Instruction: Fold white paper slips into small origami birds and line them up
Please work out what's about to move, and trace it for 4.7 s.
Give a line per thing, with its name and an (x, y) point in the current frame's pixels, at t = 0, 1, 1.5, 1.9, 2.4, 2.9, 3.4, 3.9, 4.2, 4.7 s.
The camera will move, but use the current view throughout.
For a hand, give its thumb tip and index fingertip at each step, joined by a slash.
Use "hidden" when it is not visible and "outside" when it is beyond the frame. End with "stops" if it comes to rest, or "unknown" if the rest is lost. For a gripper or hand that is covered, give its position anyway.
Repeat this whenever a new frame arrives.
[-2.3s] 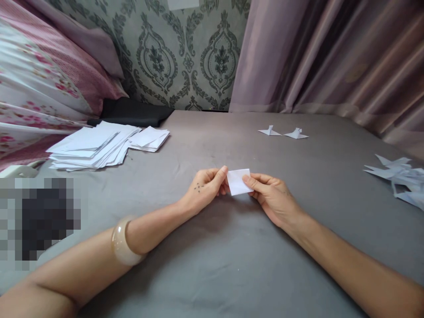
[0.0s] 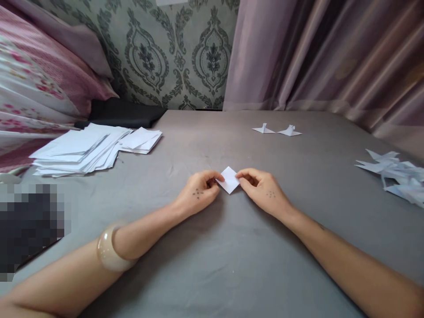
left hand: (216, 187)/(225, 183) (220, 178)/(220, 182) (221, 177)/(217, 181) (221, 178)/(217, 182) (221, 178)/(218, 183) (221, 178)/(217, 182) (217, 178)/(214, 178) (224, 187)/(227, 187) (225, 192)/(220, 191) (221, 191)/(213, 197)
right hand: (241, 180)/(235, 179) (237, 180)/(236, 185) (236, 177)/(238, 185) (236, 178)/(239, 186) (236, 177)/(239, 186) (236, 178)/(241, 182) (236, 186)/(229, 186) (239, 187)/(228, 185) (238, 193)/(226, 184) (249, 193)/(238, 191)

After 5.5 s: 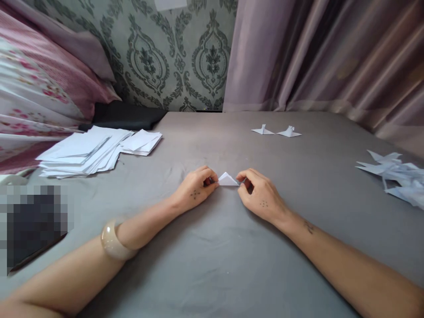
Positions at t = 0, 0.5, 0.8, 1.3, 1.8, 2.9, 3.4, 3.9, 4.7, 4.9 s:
white origami paper slip: (227, 180) (228, 181) (226, 179) (224, 170) (220, 170) (222, 173) (219, 179) (224, 173) (216, 179) (217, 179)
left hand: (216, 184)/(216, 185) (214, 185)/(222, 187) (216, 186)/(225, 184) (221, 178)/(221, 169) (214, 164)/(217, 164) (218, 165)/(225, 171) (223, 178)/(222, 172) (216, 169)/(211, 170) (211, 167)/(205, 169) (204, 167)/(200, 171)
right hand: (245, 186)/(238, 182) (242, 189)/(231, 188) (241, 188)/(226, 183) (240, 181)/(229, 171) (230, 182)/(224, 177) (225, 178)/(224, 173) (224, 179)/(222, 172) (232, 170)/(232, 164) (235, 186)/(221, 188) (239, 185)/(225, 187)

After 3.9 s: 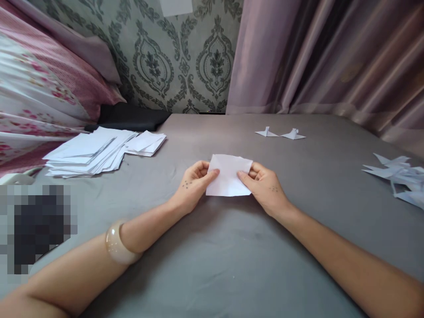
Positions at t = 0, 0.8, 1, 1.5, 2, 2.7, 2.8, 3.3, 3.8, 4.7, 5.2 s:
white origami paper slip: (229, 175) (220, 180) (221, 181) (222, 180) (224, 175) stops
left hand: (221, 171)/(215, 172) (216, 168)/(209, 171) (209, 169)/(204, 172) (230, 202)/(228, 189) (220, 193)/(228, 190) (225, 184)/(225, 186) (225, 184)/(225, 186) (226, 183)/(225, 186) (226, 184)/(226, 185) (218, 188)/(218, 186) (214, 184)/(224, 185)
right hand: (237, 172)/(237, 166) (239, 188)/(225, 190) (243, 187)/(229, 189) (245, 190)/(234, 188) (249, 192)/(237, 186) (243, 188)/(239, 190) (243, 188)/(239, 190) (243, 187)/(240, 191) (251, 187)/(246, 186) (241, 196)/(225, 189) (242, 195)/(226, 188)

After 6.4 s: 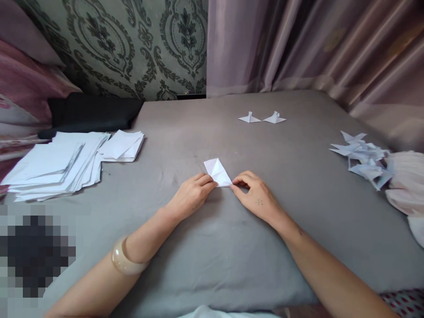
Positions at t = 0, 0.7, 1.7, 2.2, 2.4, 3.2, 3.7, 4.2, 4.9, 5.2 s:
left hand: (213, 188)/(219, 186) (213, 189)/(221, 187) (211, 191)/(219, 190) (209, 192)/(215, 191) (209, 191)/(216, 191) (211, 186)/(213, 185) (217, 178)/(214, 179) (219, 177)/(215, 177) (219, 176)/(216, 177) (218, 178)/(214, 171)
right hand: (234, 186)/(232, 186) (239, 183)/(234, 187) (244, 190)/(229, 188) (235, 180)/(233, 177) (223, 181)/(227, 179) (231, 186)/(230, 187) (233, 182)/(232, 185) (234, 183)/(234, 185) (234, 190)/(221, 188) (229, 193)/(220, 188)

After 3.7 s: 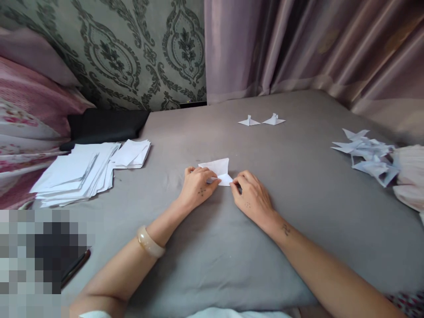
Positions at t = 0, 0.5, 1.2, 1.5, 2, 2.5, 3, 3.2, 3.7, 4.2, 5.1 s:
left hand: (219, 180)/(216, 181) (221, 179)/(217, 179) (220, 179)/(218, 179) (220, 180)/(216, 173) (209, 179)/(216, 172) (211, 181)/(214, 166) (212, 181)/(217, 175) (216, 179)/(211, 156) (219, 184)/(224, 185) (221, 189)/(227, 188) (218, 188)/(235, 185)
right hand: (234, 184)/(233, 187) (235, 185)/(236, 186) (235, 191)/(223, 189) (231, 194)/(222, 190) (230, 194)/(221, 184) (231, 194)/(222, 185) (231, 194)/(222, 184) (232, 194)/(222, 187) (244, 192)/(233, 194) (251, 187)/(242, 187) (238, 182)/(235, 179)

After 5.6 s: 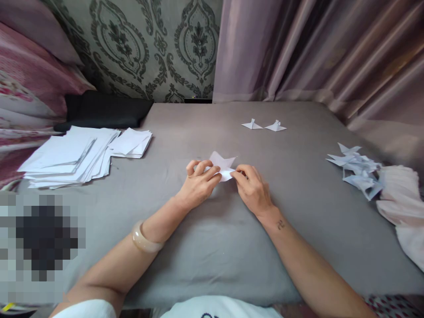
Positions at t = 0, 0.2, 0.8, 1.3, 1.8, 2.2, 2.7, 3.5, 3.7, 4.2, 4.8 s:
left hand: (215, 178)/(220, 181) (218, 182)/(218, 186) (225, 178)/(221, 181) (224, 178)/(221, 180) (224, 179)/(221, 180) (212, 181)/(219, 181) (222, 176)/(219, 167) (223, 187)/(229, 183) (224, 188)/(229, 185) (216, 188)/(235, 184) (219, 187)/(225, 190)
right hand: (241, 177)/(230, 176) (239, 183)/(231, 184) (236, 182)/(236, 184) (247, 182)/(242, 181) (240, 187)/(229, 188) (241, 191)/(228, 188) (241, 192)/(227, 186) (248, 189)/(236, 193) (252, 187)/(241, 189) (252, 183)/(244, 181) (237, 182)/(238, 180)

